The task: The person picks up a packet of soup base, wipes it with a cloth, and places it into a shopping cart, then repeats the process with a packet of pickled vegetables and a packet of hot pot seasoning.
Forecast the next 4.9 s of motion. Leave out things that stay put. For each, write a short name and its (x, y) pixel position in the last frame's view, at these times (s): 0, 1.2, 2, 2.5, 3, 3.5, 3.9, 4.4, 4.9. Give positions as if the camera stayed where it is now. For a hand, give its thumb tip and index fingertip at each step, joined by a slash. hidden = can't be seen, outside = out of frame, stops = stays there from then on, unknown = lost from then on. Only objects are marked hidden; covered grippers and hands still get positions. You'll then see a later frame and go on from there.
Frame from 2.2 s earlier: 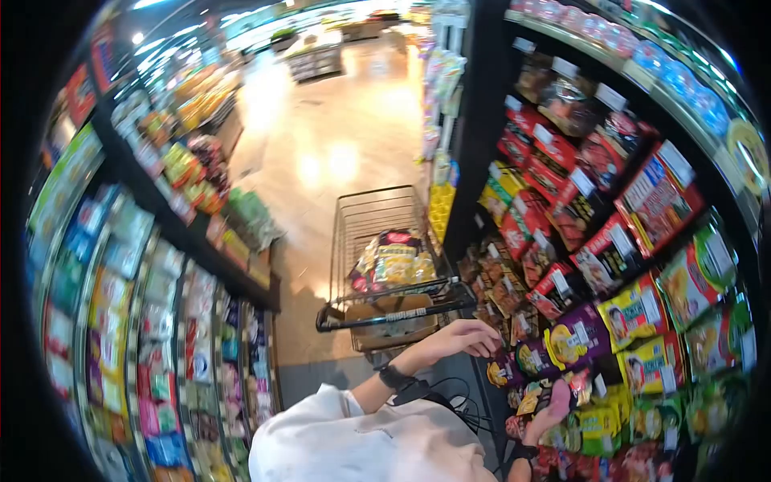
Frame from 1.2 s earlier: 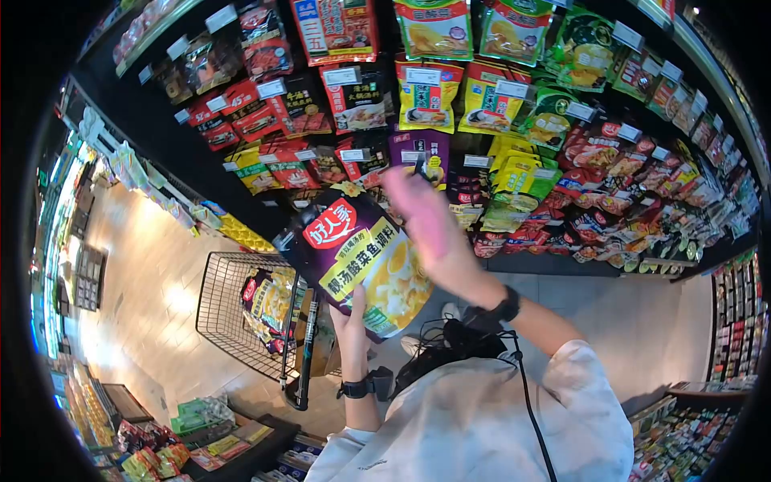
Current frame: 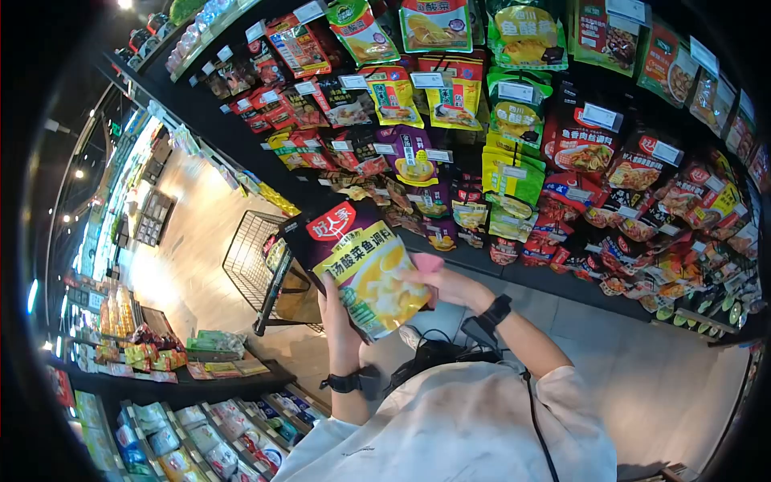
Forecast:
pink cloth: (428, 270) (318, 226) (293, 233) (295, 194) (329, 158) (311, 169) (294, 177) (398, 181) (475, 158)
purple and yellow soup base packet: (359, 268) (385, 290) (316, 262) (282, 231) (328, 234) (335, 208) (280, 254) (277, 262) (277, 262)
left hand: (326, 275)/(337, 265) (324, 276)/(336, 269) (243, 245)/(256, 238) (276, 196)/(277, 196) (286, 185)/(298, 185) (269, 200)/(276, 195) (239, 232)/(242, 231) (267, 195)/(281, 191) (323, 220)/(329, 216)
right hand: (403, 275)/(391, 269) (317, 241)/(318, 226) (275, 245)/(279, 243) (287, 210)/(293, 199) (315, 170)/(315, 170) (301, 175)/(302, 177) (291, 172)/(293, 177) (395, 182)/(393, 189) (470, 149)/(471, 150)

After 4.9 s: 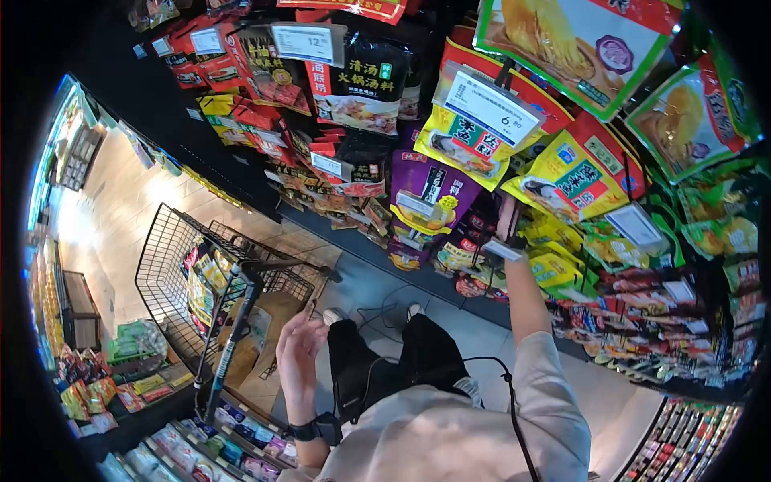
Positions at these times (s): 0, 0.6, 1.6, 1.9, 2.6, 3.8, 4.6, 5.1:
pink cloth: (507, 217) hidden (465, 288) (450, 343) (474, 410) (416, 470) (360, 443) (242, 480)
purple and yellow soup base packet: hidden hidden (473, 265) (439, 317) (377, 400) (387, 448) (232, 410) (237, 479)
left hand: (297, 329)/(305, 314) (320, 340)/(327, 329) (263, 330)/(286, 324) (303, 364)/(323, 347) (364, 431)/(352, 399) (356, 466)/(391, 437) (181, 438)/(195, 408) outside/(209, 429)
right hand: (505, 203)/(504, 202) (507, 182)/(509, 180) (465, 288)/(463, 286) (450, 340)/(444, 346) (456, 421)/(472, 400) outside/(412, 468) (319, 442)/(317, 417) outside/(236, 463)

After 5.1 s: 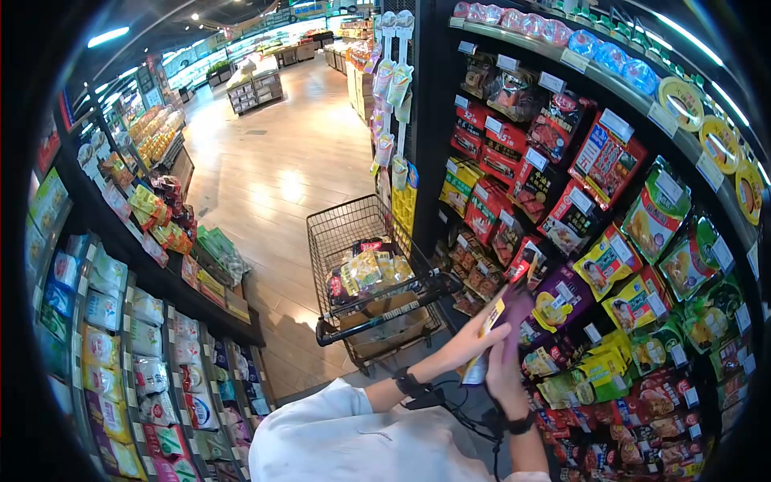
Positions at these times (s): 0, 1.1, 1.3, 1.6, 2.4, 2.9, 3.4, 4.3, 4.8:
pink cloth: (516, 316) (546, 404) (560, 397) (561, 383) (471, 271) (432, 253) (363, 197) (360, 232) (360, 232)
purple and yellow soup base packet: (358, 275) (358, 275) (358, 275) (358, 275) (358, 275) (358, 275) (358, 275) (364, 284) (364, 251)
purple and yellow soup base packet: (496, 323) (505, 329) (499, 328) (491, 323) (450, 285) (399, 280) (339, 310) (358, 314) (355, 298)
left hand: (508, 328)/(503, 291) (533, 359)/(553, 355) (530, 364)/(546, 359) (512, 350)/(531, 345) (405, 262)/(407, 255) (368, 255)/(363, 251) (335, 275)/(322, 275) (334, 280)/(326, 281) (328, 266)/(322, 266)
right hand: (493, 342)/(491, 321) (551, 423)/(564, 398) (555, 417)/(568, 392) (548, 402)/(554, 381) (455, 272)/(454, 271) (419, 245)/(417, 253) (372, 209)/(374, 205) (370, 267)/(379, 260) (362, 231)/(356, 229)

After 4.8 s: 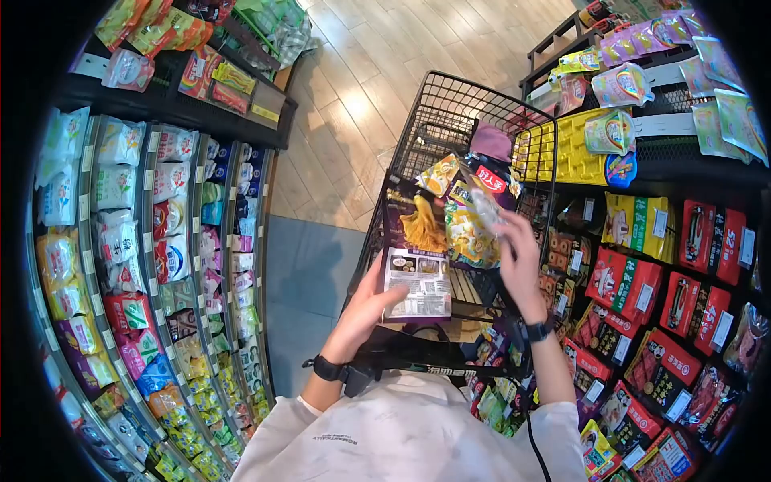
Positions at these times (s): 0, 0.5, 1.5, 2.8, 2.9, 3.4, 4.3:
purple and yellow soup base packet: (479, 207) (487, 225) (487, 225) (487, 225) (487, 225) (486, 223) (564, 315)
purple and yellow soup base packet: (417, 251) (418, 214) stops
left hand: (407, 290)/(398, 246) (359, 293)/(334, 263) (359, 306)/(353, 309) (358, 306)/(352, 308) (357, 307)/(351, 310) (357, 305)/(351, 310) (375, 342)/(358, 317)
right hand: (506, 238)/(501, 227) (553, 288)/(565, 275) (522, 346)/(519, 347) (538, 291)/(548, 273) (525, 257)/(525, 243) (457, 213)/(471, 220) (603, 354)/(593, 340)

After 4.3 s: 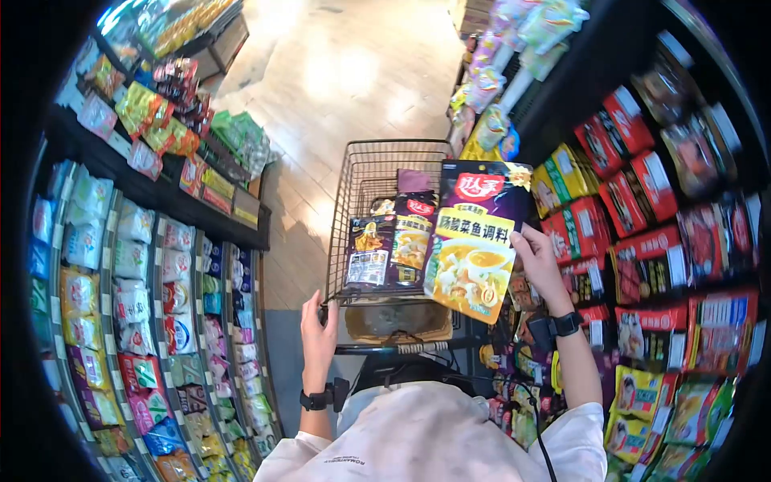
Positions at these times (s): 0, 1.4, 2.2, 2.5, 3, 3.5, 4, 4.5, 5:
purple and yellow soup base packet: (476, 239) (534, 440) (554, 438) (552, 434) (545, 411) (547, 406) (522, 395) (519, 421) (572, 471)
left hand: (333, 305)/(318, 291) (536, 444)/(542, 433) (549, 440)/(561, 428) (557, 441)/(563, 430) (545, 419)/(548, 410) (543, 417)/(547, 406) (515, 407)/(512, 392) (506, 432)/(503, 426) outside/(581, 469)
right hand: (512, 236)/(501, 235) (542, 455)/(545, 449) (561, 453)/(566, 446) (558, 448)/(559, 441) (544, 440)/(542, 435) outside (537, 432)/(530, 428) (574, 481)/(574, 476) outside

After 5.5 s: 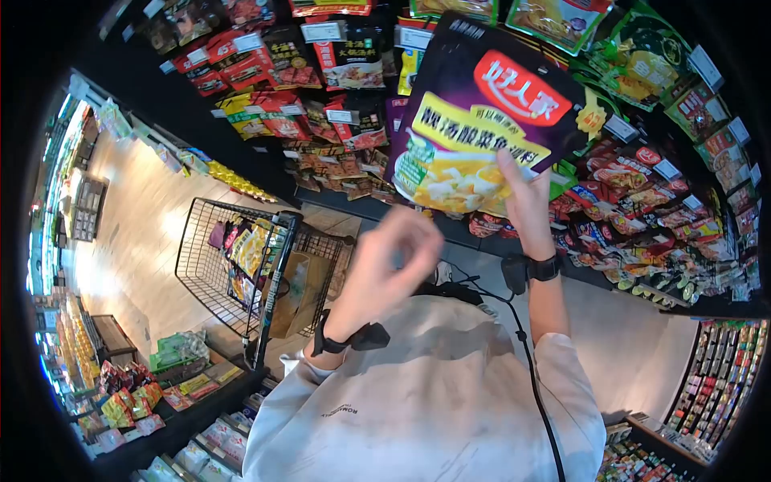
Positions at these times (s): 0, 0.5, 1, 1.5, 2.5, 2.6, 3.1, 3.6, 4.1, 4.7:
purple and yellow soup base packet: (488, 127) (300, 147) (307, 175) (433, 206) (477, 181) (477, 180) (478, 174) (481, 149) (469, 139) hidden
left hand: (433, 251)/(432, 233) (427, 249)/(426, 236) (390, 278)/(396, 254) (404, 227)/(399, 216) (466, 201)/(464, 199) (465, 201)/(463, 198) (469, 195)/(465, 195) (476, 163)/(474, 161) (418, 174)/(414, 167) (262, 335)/(262, 326)
right hand: (503, 155)/(510, 132) (329, 158)/(327, 143) (322, 183)/(325, 172) (449, 210)/(448, 202) (492, 175)/(489, 175) (493, 173)/(489, 173) (492, 171)/(486, 170) (497, 179)/(483, 195) (463, 149)/(459, 143) (465, 145)/(460, 146)

